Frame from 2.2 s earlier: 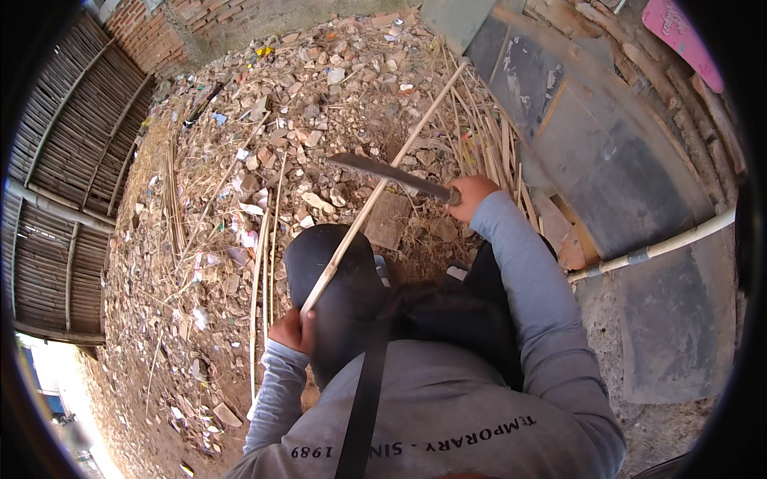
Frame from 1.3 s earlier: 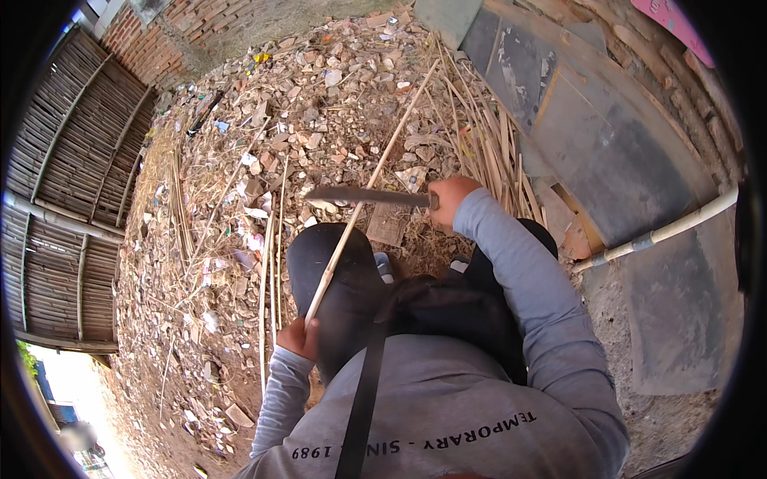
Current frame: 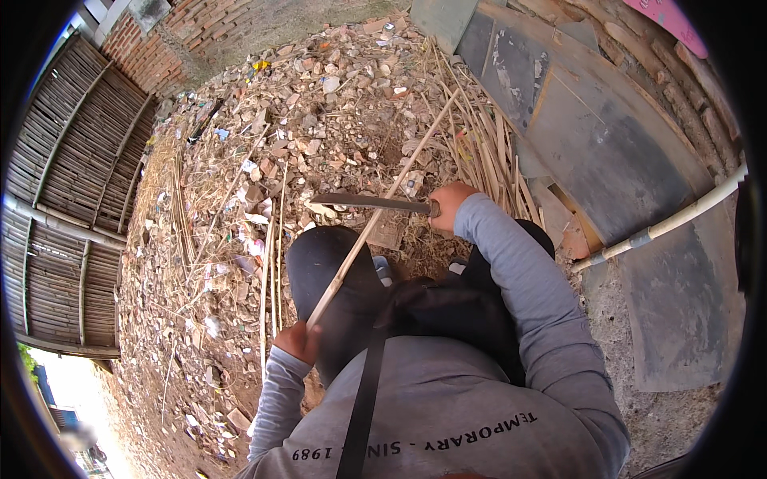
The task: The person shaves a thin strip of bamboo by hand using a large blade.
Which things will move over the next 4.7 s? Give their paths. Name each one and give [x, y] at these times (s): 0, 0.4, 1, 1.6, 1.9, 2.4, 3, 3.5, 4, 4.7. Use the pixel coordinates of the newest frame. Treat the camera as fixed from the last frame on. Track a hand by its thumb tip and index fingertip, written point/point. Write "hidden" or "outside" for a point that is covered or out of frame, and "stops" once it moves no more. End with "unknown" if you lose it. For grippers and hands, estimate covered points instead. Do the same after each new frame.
thin bamboo strip: [380, 210] [382, 209] [383, 207] [386, 201] [387, 200] [386, 201] [370, 206] [349, 199] [367, 199] [366, 205]
machete: [376, 201] [391, 185] [390, 179] [398, 162] [397, 164] [398, 164] [396, 170] [376, 192] [390, 175] [379, 196]
right hand: [435, 225]/[438, 210] [443, 211]/[446, 199] [442, 209]/[446, 198] [442, 203]/[449, 189] [440, 204]/[448, 192] [440, 204]/[450, 192] [439, 214]/[445, 198] [435, 207]/[439, 193] [440, 211]/[443, 197] [439, 217]/[439, 206]

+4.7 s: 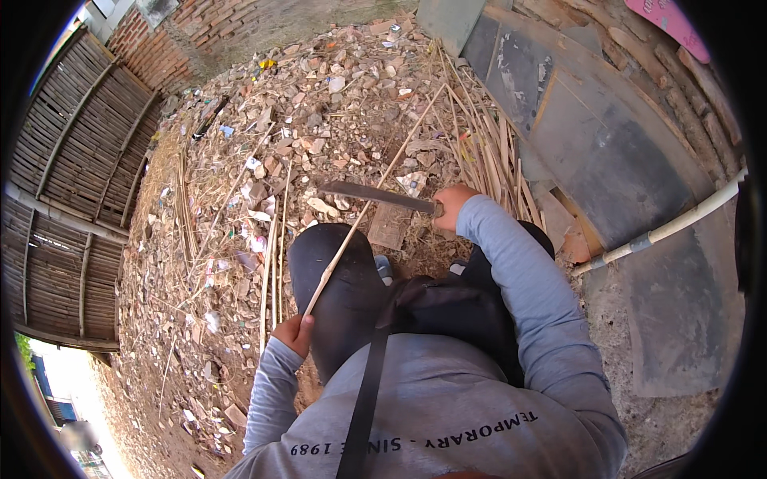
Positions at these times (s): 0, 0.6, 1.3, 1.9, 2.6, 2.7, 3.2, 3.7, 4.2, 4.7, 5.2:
thin bamboo strip: [368, 204] [377, 199] [375, 200] [375, 198] [375, 197] stops
machete: [381, 195] [397, 185] [402, 168] [398, 176] stops

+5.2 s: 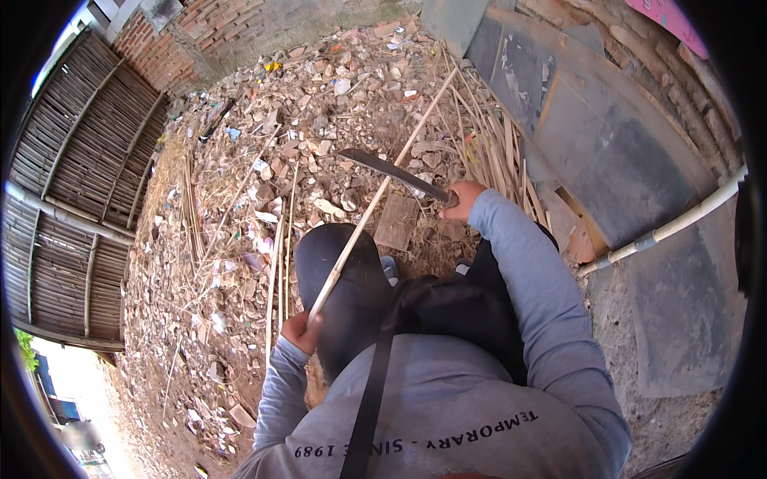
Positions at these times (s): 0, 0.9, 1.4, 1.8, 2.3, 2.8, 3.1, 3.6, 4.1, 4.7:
right hand: [443, 216]/[448, 202] [443, 218]/[448, 203] [442, 213]/[449, 196] [451, 206]/[454, 191] [449, 196]/[456, 183] [445, 206]/[450, 197] [453, 202]/[459, 190] [453, 203]/[456, 194] [451, 202]/[455, 197] [448, 209]/[453, 197]

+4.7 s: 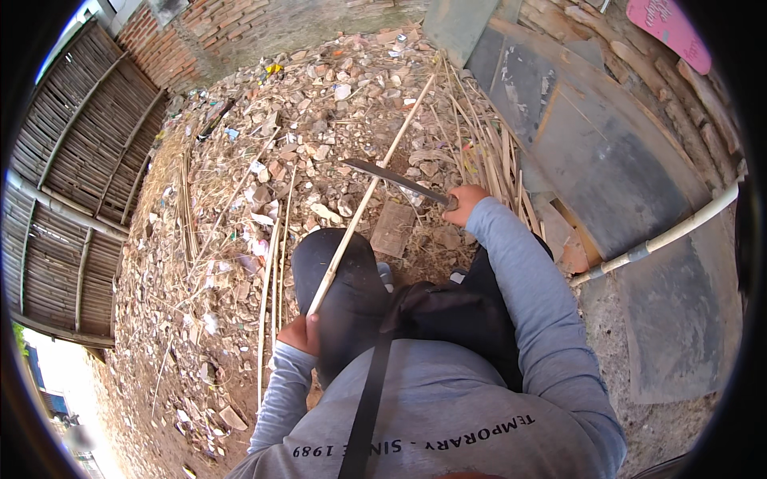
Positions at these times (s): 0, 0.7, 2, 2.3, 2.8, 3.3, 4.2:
machete: [400, 180] [393, 190] [378, 204] [393, 184] [389, 187] [387, 195] [391, 188]

